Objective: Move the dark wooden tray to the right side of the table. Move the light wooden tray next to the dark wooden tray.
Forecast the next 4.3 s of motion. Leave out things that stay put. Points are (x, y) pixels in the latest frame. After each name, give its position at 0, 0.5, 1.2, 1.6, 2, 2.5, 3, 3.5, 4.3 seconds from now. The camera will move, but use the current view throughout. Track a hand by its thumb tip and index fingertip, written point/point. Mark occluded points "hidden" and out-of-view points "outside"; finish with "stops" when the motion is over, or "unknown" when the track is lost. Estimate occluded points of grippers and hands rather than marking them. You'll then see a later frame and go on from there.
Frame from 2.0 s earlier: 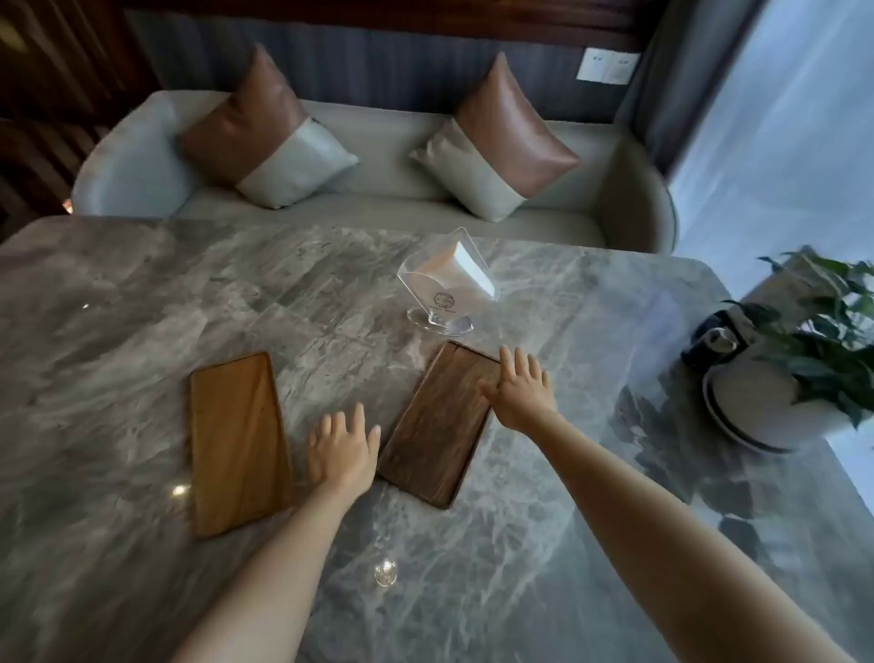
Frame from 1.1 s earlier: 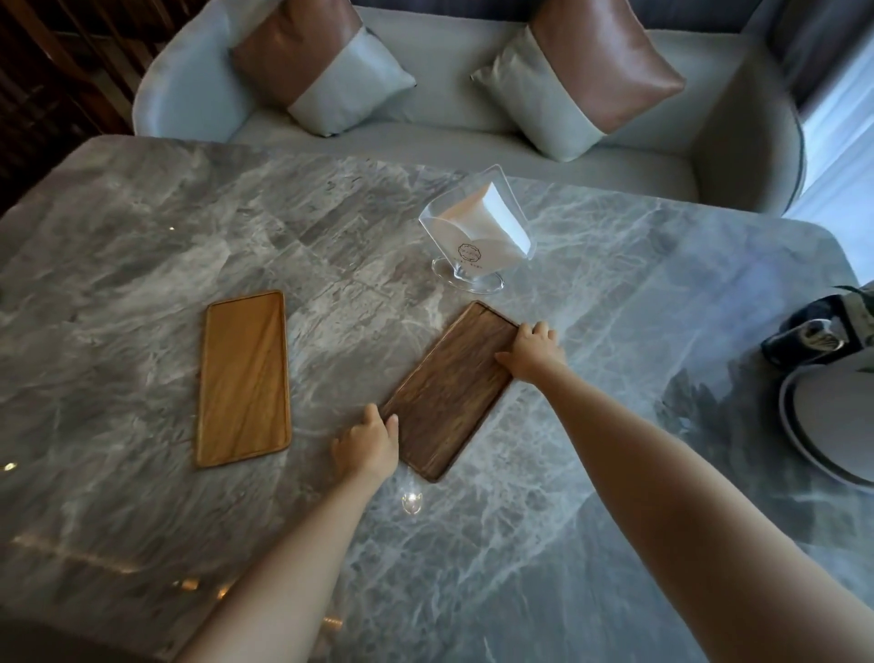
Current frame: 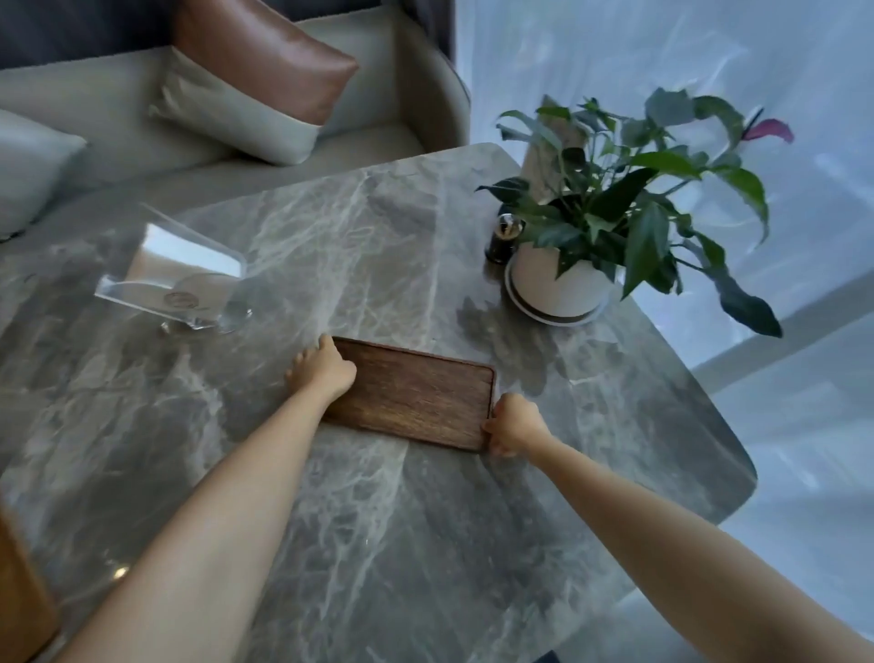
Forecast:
dark wooden tray: (406, 394) (479, 353) (499, 340) (490, 333) stops
light wooden tray: (19, 601) (19, 601) (19, 601) (19, 601) (19, 601) (19, 601) (19, 601) outside (6, 567)
left hand: (337, 365)/(319, 338) (428, 309)/(422, 276) (463, 289)/(460, 252) (424, 294)/(408, 256) (267, 351)/(247, 304) outside outside outside outside
right hand: (493, 434)/(498, 430) (534, 408)/(534, 426) (538, 401)/(538, 410) (535, 342)/(565, 324) (370, 333)/(408, 275) outside/(5, 378) outside (33, 618)/(65, 608) (102, 583)/(89, 596)

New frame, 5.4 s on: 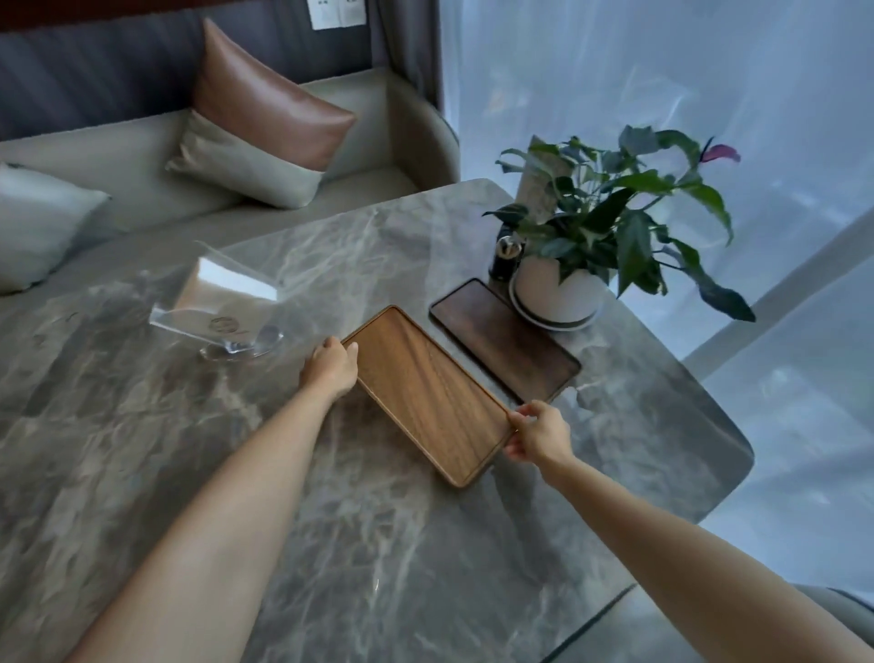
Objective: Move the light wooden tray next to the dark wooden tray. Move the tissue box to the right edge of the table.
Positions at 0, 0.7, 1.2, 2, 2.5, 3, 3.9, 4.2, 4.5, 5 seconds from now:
light wooden tray: (427, 395) (458, 387) (449, 385) (443, 377) stops
clear acrylic tissue holder: (221, 305) (221, 305) (221, 305) (221, 305) (221, 305) (221, 305) (255, 348) (302, 411) (364, 464) (567, 479)
left hand: (350, 341)/(330, 347) (386, 335)/(364, 337) (385, 337)/(362, 335) (391, 338)/(363, 323) (274, 318)/(247, 280) (186, 324)/(127, 280) (237, 358)/(201, 326) (283, 425)/(246, 388) (348, 489)/(304, 448) (560, 498)/(518, 446)
right hand: (513, 411)/(511, 420) (531, 411)/(532, 413) (530, 410)/(523, 410) (513, 392)/(521, 403) (362, 332)/(393, 285) (236, 313)/(253, 246) (266, 342)/(282, 301) (319, 408)/(337, 361) (386, 472)/(402, 414) (597, 503)/(611, 454)

